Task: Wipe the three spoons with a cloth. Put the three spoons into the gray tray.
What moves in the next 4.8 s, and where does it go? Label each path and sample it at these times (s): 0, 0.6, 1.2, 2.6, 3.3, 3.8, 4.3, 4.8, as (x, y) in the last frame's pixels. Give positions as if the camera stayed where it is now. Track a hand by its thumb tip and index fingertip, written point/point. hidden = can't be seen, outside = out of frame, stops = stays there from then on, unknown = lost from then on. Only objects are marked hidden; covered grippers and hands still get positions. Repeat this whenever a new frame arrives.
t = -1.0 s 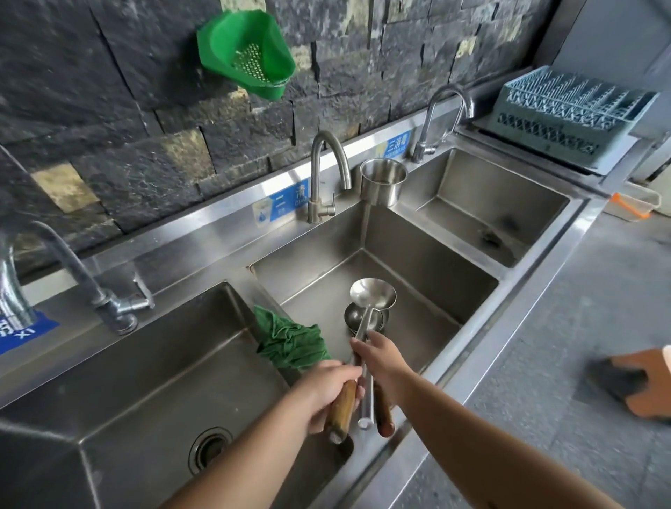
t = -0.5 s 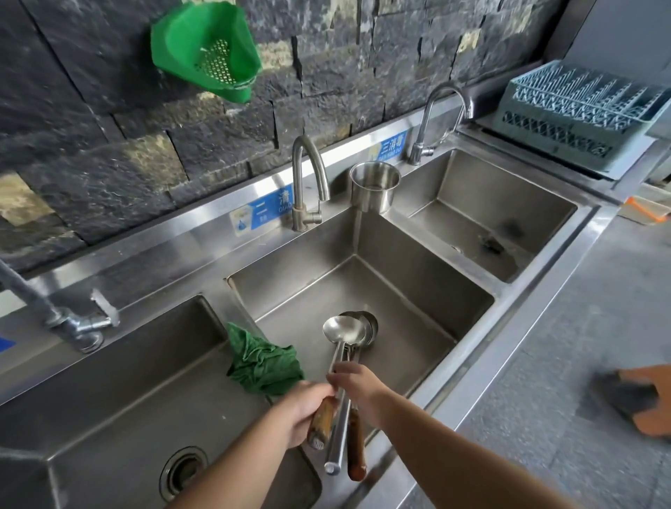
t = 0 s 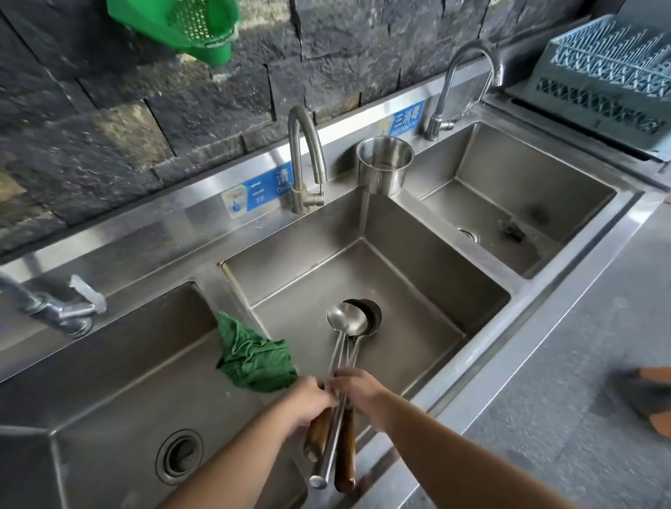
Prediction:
bunch of three long-handled steel spoons: (342, 384) (342, 381) (344, 381) (367, 379) (334, 354) (271, 383) outside outside
left hand: (341, 400)/(336, 402) (346, 381)/(332, 378) (354, 350)/(350, 359) (373, 355)/(382, 362) (342, 318)/(349, 333) (281, 348)/(294, 356) (148, 469)/(177, 471) outside
right hand: (328, 389)/(326, 388) (344, 372)/(351, 370) (337, 364)/(336, 376) (354, 376)/(346, 383) (329, 360)/(309, 369) (262, 415)/(233, 425) outside outside

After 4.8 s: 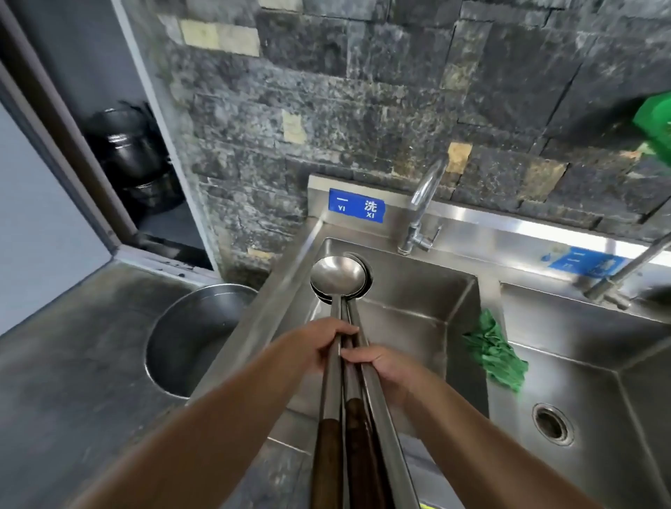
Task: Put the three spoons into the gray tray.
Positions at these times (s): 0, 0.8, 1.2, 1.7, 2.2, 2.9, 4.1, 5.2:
bunch of three long-handled steel spoons: (347, 373) (229, 499) outside hidden hidden hidden hidden hidden
left hand: (359, 335)/(361, 348) (203, 452)/(218, 460) outside unknown
right hand: (338, 358)/(328, 360) outside outside unknown

